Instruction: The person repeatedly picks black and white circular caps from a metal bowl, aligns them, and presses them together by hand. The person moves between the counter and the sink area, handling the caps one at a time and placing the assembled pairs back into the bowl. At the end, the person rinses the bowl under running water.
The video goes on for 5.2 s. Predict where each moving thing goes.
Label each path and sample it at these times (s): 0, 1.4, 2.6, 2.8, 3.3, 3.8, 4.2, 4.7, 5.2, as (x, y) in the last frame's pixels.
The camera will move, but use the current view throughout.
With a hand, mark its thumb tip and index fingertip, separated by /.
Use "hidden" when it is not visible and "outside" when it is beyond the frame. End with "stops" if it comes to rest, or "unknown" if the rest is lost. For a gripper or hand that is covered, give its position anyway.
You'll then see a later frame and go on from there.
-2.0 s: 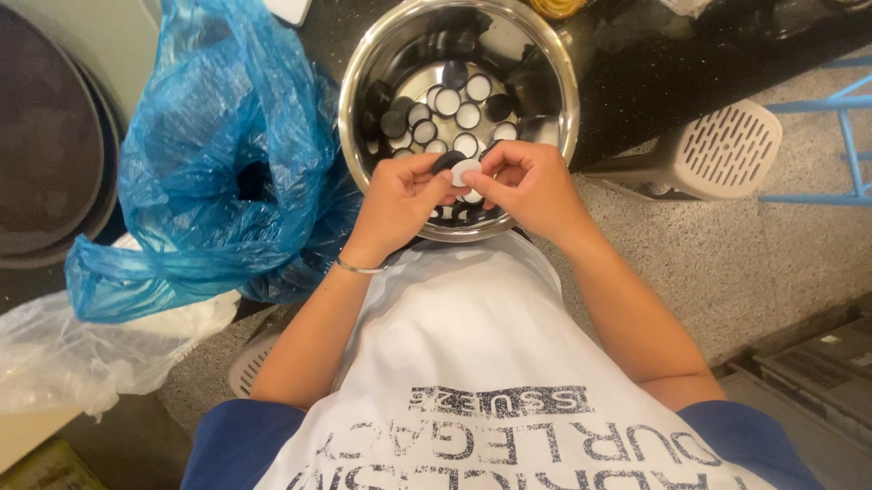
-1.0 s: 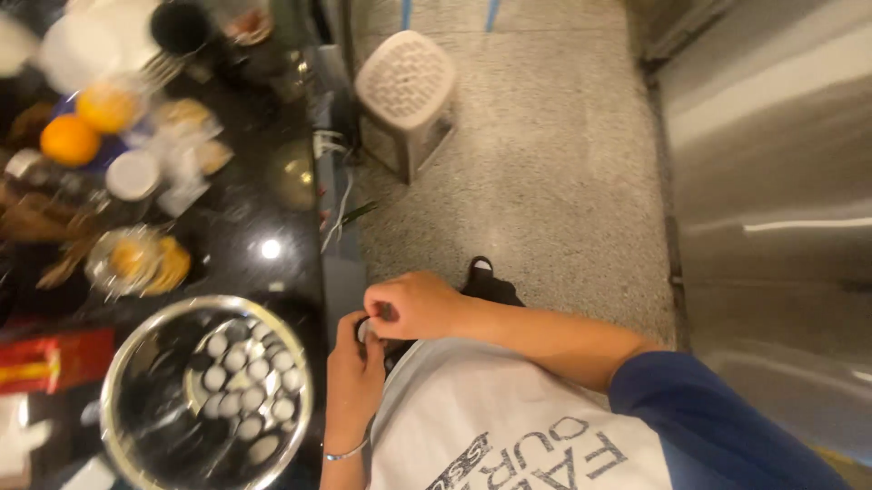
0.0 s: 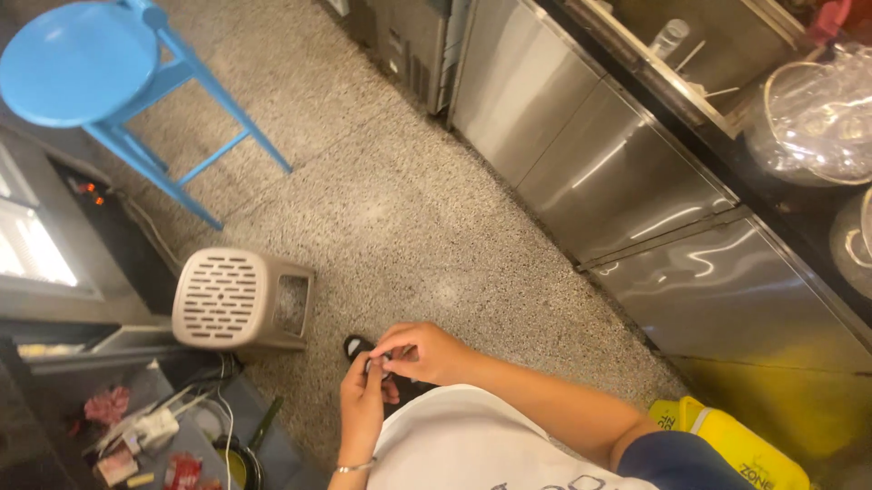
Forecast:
black bottle cap: (371, 365) (358, 254) (412, 324) (416, 370) (363, 464) outside outside outside hidden
white round cap liner: (375, 363) (357, 251) (414, 321) (418, 368) (364, 462) outside outside outside hidden
left hand: (376, 357)/(389, 361) (364, 258)/(363, 222) (414, 346)/(420, 308) (429, 386)/(433, 347) (381, 463)/(361, 436) outside outside outside outside
right hand: (387, 367)/(373, 356) (366, 246)/(358, 246) (403, 326)/(392, 333) (415, 364)/(402, 371) (365, 449)/(353, 460) outside outside outside outside

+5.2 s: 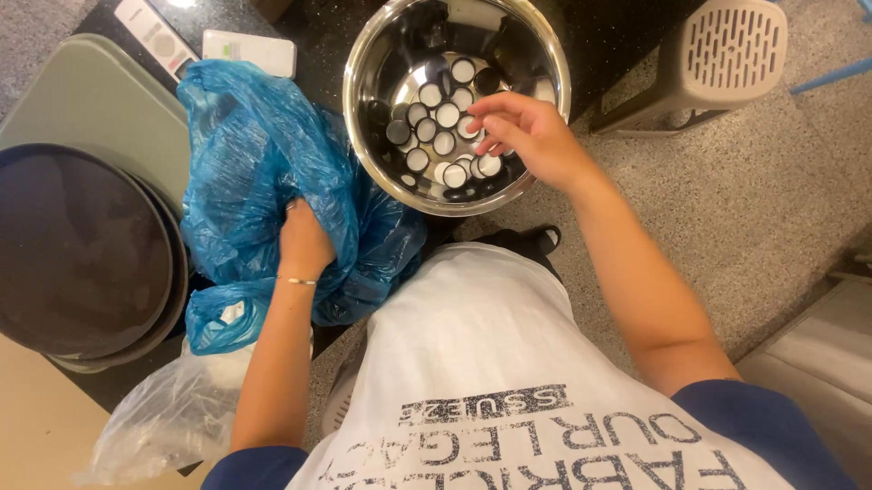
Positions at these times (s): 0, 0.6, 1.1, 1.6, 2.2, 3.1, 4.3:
handful of black bottle caps: hidden hidden hidden (244, 200) (370, 200) (739, 280) outside
white round cap liner: hidden hidden hidden hidden (402, 219) hidden outside
left hand: (337, 223)/(326, 191) (343, 184)/(343, 173) (299, 203)/(303, 196) (254, 192)/(240, 194) (385, 203)/(394, 187) (756, 276)/(758, 287) outside
right hand: (486, 123)/(471, 111) (510, 129)/(500, 120) (445, 190)/(448, 171) (425, 146)/(434, 147) (412, 220)/(403, 214) (729, 328)/(735, 319) outside

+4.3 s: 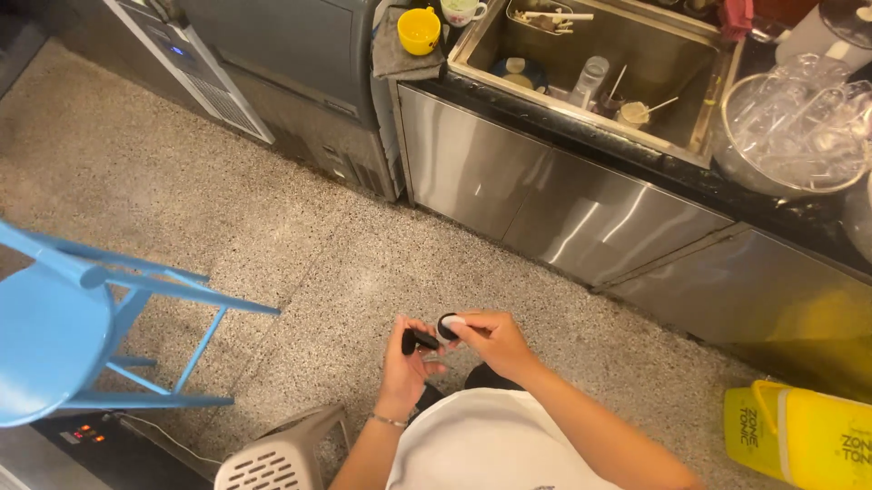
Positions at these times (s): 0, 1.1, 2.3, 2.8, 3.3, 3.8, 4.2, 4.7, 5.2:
handful of black bottle caps: (417, 340) (442, 148) (414, 63) (421, 77) (421, 90) (424, 96) (430, 92) (419, 167) (395, 325)
black bottle cap: (447, 327) (458, 133) (433, 68) (437, 78) (437, 85) (440, 86) (453, 101) (426, 164) (421, 314)
white round cap liner: (454, 324) (461, 134) (434, 68) (437, 78) (437, 84) (440, 86) (453, 102) (426, 164) (421, 314)
left hand: (401, 320)/(421, 330) (457, 135)/(455, 148) (433, 57)/(430, 65) (441, 75)/(437, 79) (442, 88)/(442, 94) (444, 92)/(445, 98) (450, 86)/(443, 83) (440, 164)/(418, 135) (406, 302)/(375, 291)
right hand: (456, 327)/(447, 326) (464, 131)/(459, 133) (436, 77)/(437, 74) (437, 89)/(435, 72) (440, 91)/(433, 70) (446, 86)/(434, 69) (453, 108)/(450, 108) (422, 166)/(415, 169) (394, 310)/(383, 316)

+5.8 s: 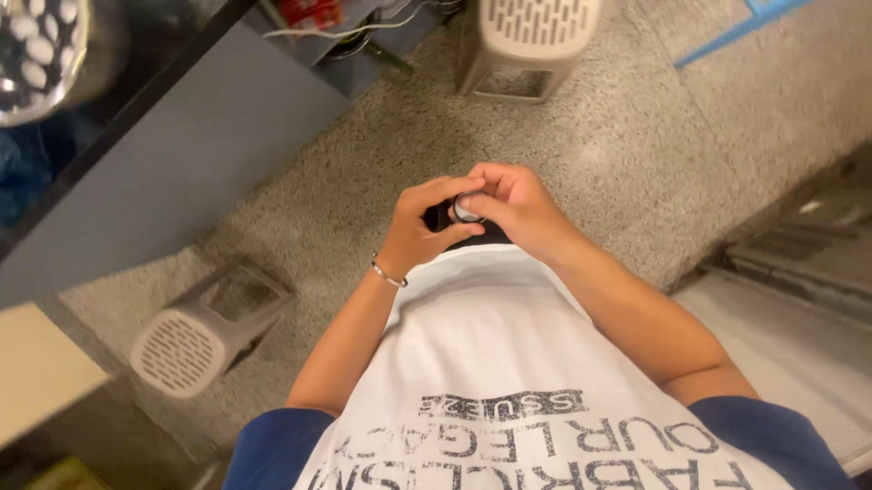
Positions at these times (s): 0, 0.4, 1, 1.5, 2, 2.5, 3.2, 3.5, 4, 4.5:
handful of black bottle caps: (436, 216) (365, 146) (174, 46) (58, 39) outside outside hidden hidden hidden hidden
black bottle cap: (466, 208) (389, 127) (208, 25) outside hidden hidden hidden hidden hidden hidden
white round cap liner: (466, 210) (389, 127) (164, 31) outside hidden hidden hidden hidden hidden hidden
left hand: (483, 231)/(479, 183) (411, 146)/(391, 99) (215, 21)/outside outside outside outside (126, 65)/(123, 59) (85, 78)/(90, 70) (67, 91)/(72, 88) (65, 64)/(59, 58)
right hand: (467, 200)/(466, 199) (386, 126)/(381, 122) (224, 25)/(216, 33) outside (125, 31)/outside (117, 20)/(111, 3) outside (134, 31)/(138, 42) (142, 56)/(138, 40) (138, 21)/(132, 20)

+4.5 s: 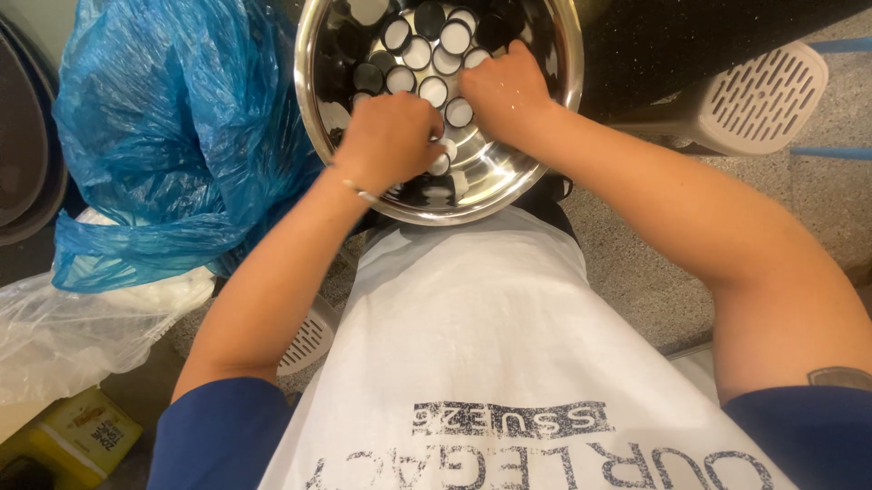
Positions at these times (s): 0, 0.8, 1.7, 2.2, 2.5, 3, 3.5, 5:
handful of black bottle caps: hidden hidden hidden hidden (430, 145) (678, 295) (832, 409) outside
small stack of white cap liners: hidden hidden (664, 157) (690, 162) (668, 179) (703, 289) (822, 435) outside
white round cap liner: hidden hidden hidden hidden (656, 175) (691, 282) (827, 424) outside
left hand: (428, 150)/(423, 141) (395, 115)/(391, 111) (416, 158)/(411, 153) (421, 159)/(411, 148) (452, 154)/(444, 146) (699, 305)/(699, 301) (835, 428)/(826, 419) outside
right hand: (489, 104)/(484, 101) (488, 122)/(481, 106) (674, 146)/(655, 157) (695, 156)/(676, 165) (660, 174)/(652, 174) (696, 287)/(687, 275) (829, 424)/(816, 415) outside

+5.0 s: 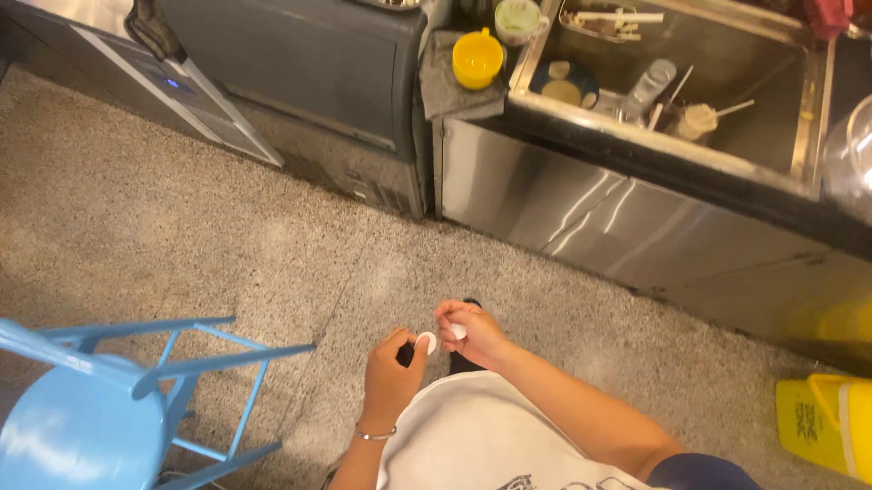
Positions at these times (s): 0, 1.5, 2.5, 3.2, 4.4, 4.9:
handful of black bottle caps: (406, 354) (432, 197) hidden hidden (426, 170) (423, 174)
white round cap liner: (426, 343) (449, 182) (436, 186) (440, 186) (446, 168) (448, 172)
black bottle cap: hidden hidden (437, 193) (440, 190) (447, 164) (450, 168)
left hand: (427, 337)/(417, 347) (434, 180)/(438, 190) (431, 164)/(443, 202) (440, 168)/(435, 187) (442, 162)/(444, 168) (443, 169)/(441, 172)
right hand: (446, 315)/(439, 313) (457, 171)/(453, 182) (439, 174)/(442, 179) (443, 177)/(448, 182) (451, 169)/(449, 168) (453, 171)/(453, 170)

